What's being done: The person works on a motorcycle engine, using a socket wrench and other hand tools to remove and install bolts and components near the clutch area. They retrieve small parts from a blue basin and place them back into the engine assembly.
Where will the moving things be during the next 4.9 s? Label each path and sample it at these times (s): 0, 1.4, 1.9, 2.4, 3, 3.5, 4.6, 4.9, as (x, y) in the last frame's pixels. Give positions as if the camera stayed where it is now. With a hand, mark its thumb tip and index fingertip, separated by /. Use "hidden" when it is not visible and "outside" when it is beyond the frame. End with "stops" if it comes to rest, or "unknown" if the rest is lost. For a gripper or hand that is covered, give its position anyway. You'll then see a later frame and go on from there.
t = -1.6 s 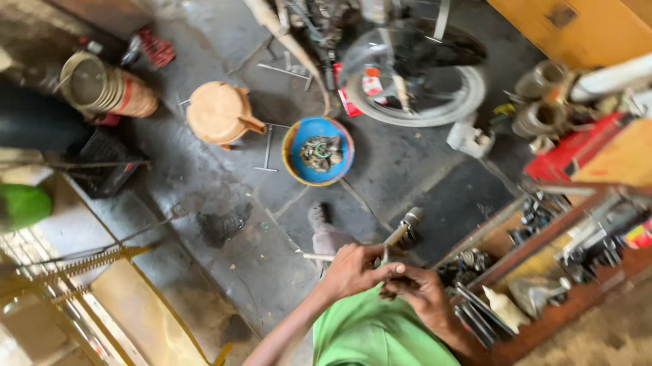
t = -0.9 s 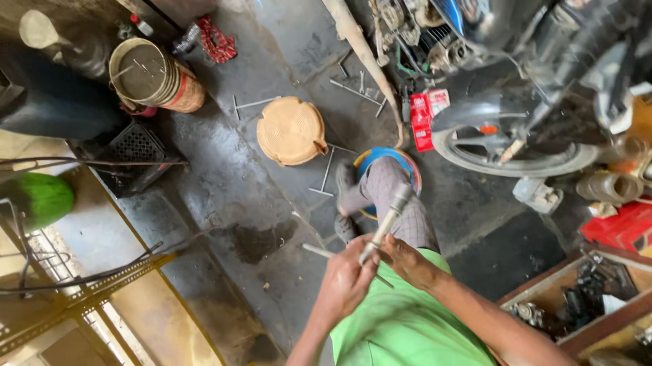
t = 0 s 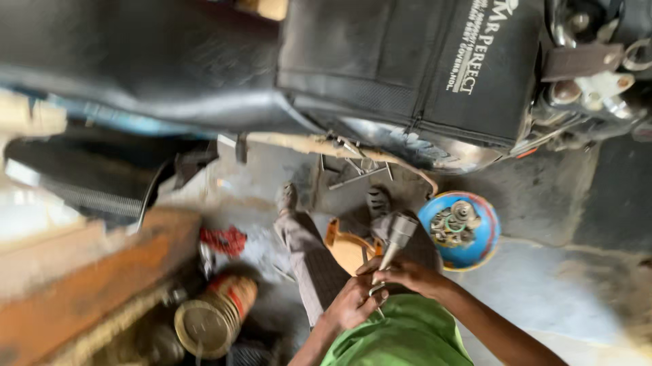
T-handle socket wrench: (390, 254) (315, 210) (354, 213) (358, 217) (362, 217) stops
thin metal rod: (378, 308) (297, 226) (346, 227) (348, 233) stops
round metal rotor drum: (463, 213) (470, 215) (489, 222) (369, 156) (370, 142) stops
left hand: (381, 293)/(381, 292) (307, 217)/(297, 224) (354, 218)/(348, 214) (358, 224)/(348, 223) (359, 223)/(355, 224) (362, 226)/(359, 223) (357, 227)/(351, 226) (359, 226)/(352, 228)
right hand: (376, 276)/(364, 273) (472, 214)/(479, 218) (474, 237)/(485, 234) (382, 162)/(380, 151) (379, 148)/(379, 136) (373, 139)/(383, 138) (363, 142)/(393, 142) (391, 145)/(371, 133)

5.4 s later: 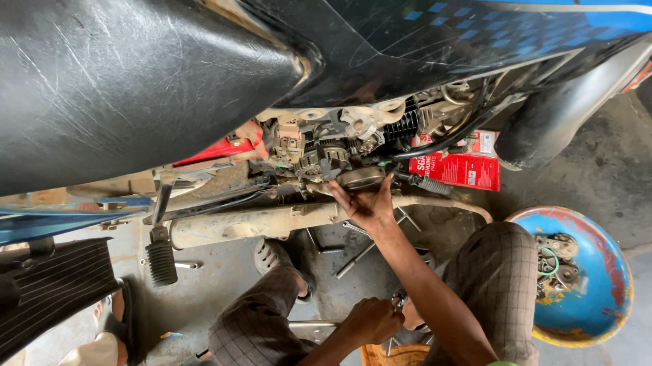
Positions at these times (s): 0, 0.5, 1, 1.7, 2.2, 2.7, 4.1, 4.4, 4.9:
T-handle socket wrench: (397, 303) (393, 304) (394, 301) (356, 294) (302, 306) (303, 308) (288, 301) (289, 306) (293, 309)
thin metal rod: (389, 345) (387, 340) (385, 341) (345, 328) (288, 339) (287, 342) (265, 344) (275, 336) (295, 322)
left hand: (394, 323)/(386, 325) (391, 320)/(387, 320) (388, 324)/(381, 323) (346, 316)/(353, 308) (294, 317)/(284, 340) (295, 318)/(282, 344) (286, 326)/(284, 311) (289, 326)/(285, 319) (295, 323)/(289, 330)
right hand: (394, 175)/(343, 177) (334, 186)/(385, 164) (329, 176)/(376, 151) (582, 278)/(573, 275) (561, 314)/(564, 296) (528, 299)/(523, 280) (557, 287)/(553, 272) (570, 283)/(568, 281) (548, 266)/(557, 268)

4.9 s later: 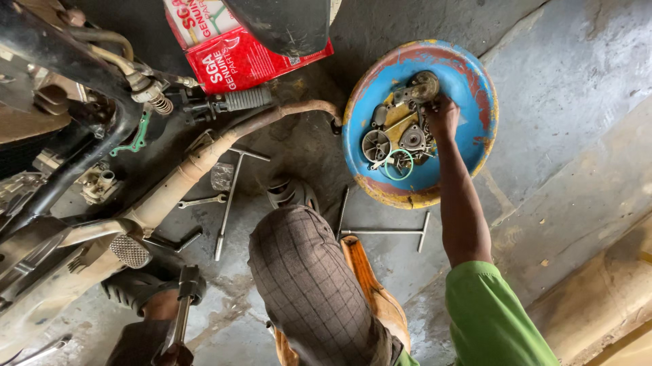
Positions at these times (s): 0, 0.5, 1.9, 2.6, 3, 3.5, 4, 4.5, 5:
T-handle socket wrench: (181, 318) (185, 283) (138, 283) (110, 285) (88, 294) (89, 298) (96, 297) (106, 294) (111, 294)
thin metal rod: (181, 343) (186, 324) (170, 310) (153, 316) (136, 322) (136, 325) (139, 326) (146, 323) (150, 324)
small metal lock nut: (432, 107) (444, 147) (79, 179) (98, 184) (109, 185) (91, 172) (84, 170) (90, 155) (88, 157)
left hand: (191, 330)/(192, 337) (189, 323)/(188, 307) (157, 306)/(174, 296) (122, 302)/(154, 311) (103, 313)/(138, 316) (104, 315)/(135, 321) (109, 315)/(143, 320) (117, 310)/(147, 318) (123, 309)/(154, 319)
right hand: (420, 99)/(429, 96) (456, 141)/(448, 139) (70, 178)/(74, 171) (116, 186)/(94, 180) (119, 188)/(91, 172) (90, 173)/(88, 162) (89, 162)/(87, 155) (82, 154)/(82, 147) (80, 153)/(80, 154)

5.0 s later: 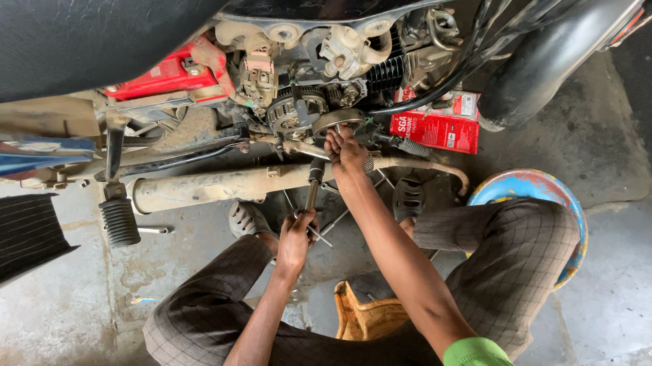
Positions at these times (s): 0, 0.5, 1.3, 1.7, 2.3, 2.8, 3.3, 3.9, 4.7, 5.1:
T-handle socket wrench: (312, 196) (313, 196) (310, 197) (313, 198) (311, 198) (310, 198) (322, 200) (345, 205) (339, 213) (340, 221)
thin metal rod: (313, 232) (314, 232) (312, 234) (312, 233) (312, 233) (311, 234) (323, 244) (320, 214) hidden hidden
left hand: (309, 211)/(317, 230) (309, 211)/(317, 231) (308, 211)/(315, 230) (308, 212)/(315, 230) (308, 212)/(315, 232) (306, 212)/(312, 232) (317, 225)/(325, 235) (348, 198)/(355, 204) (332, 202)/(343, 207) (332, 202)/(345, 209)
right hand: (342, 124)/(336, 125) (344, 120)/(338, 121) (343, 144)/(342, 131) (342, 145)/(343, 127) (337, 145)/(341, 126) (344, 143)/(343, 127) (354, 200)/(336, 210) (380, 233)/(387, 206) (371, 229)/(371, 211) (361, 242)/(372, 209)

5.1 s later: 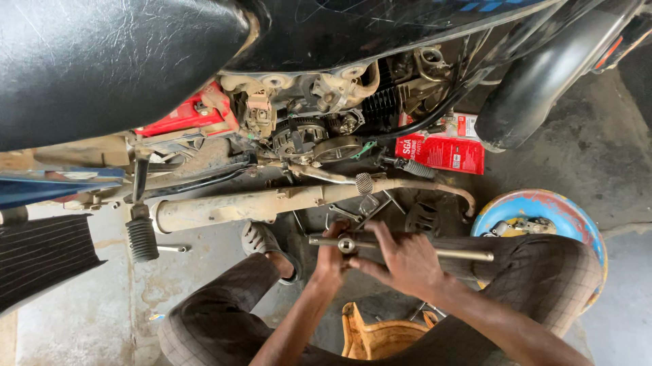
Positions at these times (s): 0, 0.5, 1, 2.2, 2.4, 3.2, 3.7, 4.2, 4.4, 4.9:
T-handle socket wrench: (344, 241) (334, 236) (364, 224) (352, 187) (353, 188) (356, 193) (352, 195) (349, 194) stops
thin metal rod: hidden hidden (291, 221) (243, 221) (259, 221) (277, 228) (279, 231) (289, 234) (294, 227) (285, 209)
left hand: (338, 223)/(350, 229) (335, 217)/(340, 230) (291, 226)/(308, 204) (249, 212)/(270, 209) (264, 222)/(281, 212) (279, 226)/(287, 218) (282, 227)/(289, 220) (286, 229)/(287, 218) (292, 236)/(295, 223) (293, 217)/(285, 215)
right hand: (363, 261)/(375, 229) (375, 260)/(386, 280) (376, 240)/(369, 246) (348, 205)/(356, 200) (345, 204)/(350, 204) (350, 211)/(354, 210) (344, 213)/(350, 215) (356, 204)/(347, 211) (360, 200)/(349, 209) (348, 240)/(370, 230)

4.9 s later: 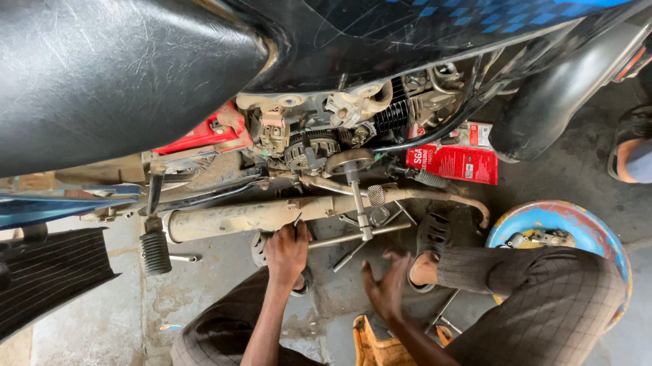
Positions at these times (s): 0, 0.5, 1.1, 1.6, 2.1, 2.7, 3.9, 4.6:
T-handle socket wrench: (360, 203) (356, 202) (353, 214) (350, 219) (351, 213) (350, 212) (349, 210) (358, 208)
thin metal rod: (297, 220) (267, 225) hidden hidden hidden hidden hidden hidden
left hand: (305, 227)/(297, 225) (272, 214)/(281, 221) (336, 187)/(340, 187) (327, 182)/(328, 180) (340, 174)/(334, 173) (332, 179)/(324, 175) (331, 177)/(328, 181) (346, 176)/(344, 181)
right hand: (361, 251)/(384, 241) (343, 227)/(362, 209) (339, 236)/(360, 216) (338, 242)/(356, 217) (340, 235)/(357, 213) (341, 232)/(358, 207) (340, 229)/(358, 205) (349, 228)/(366, 204)

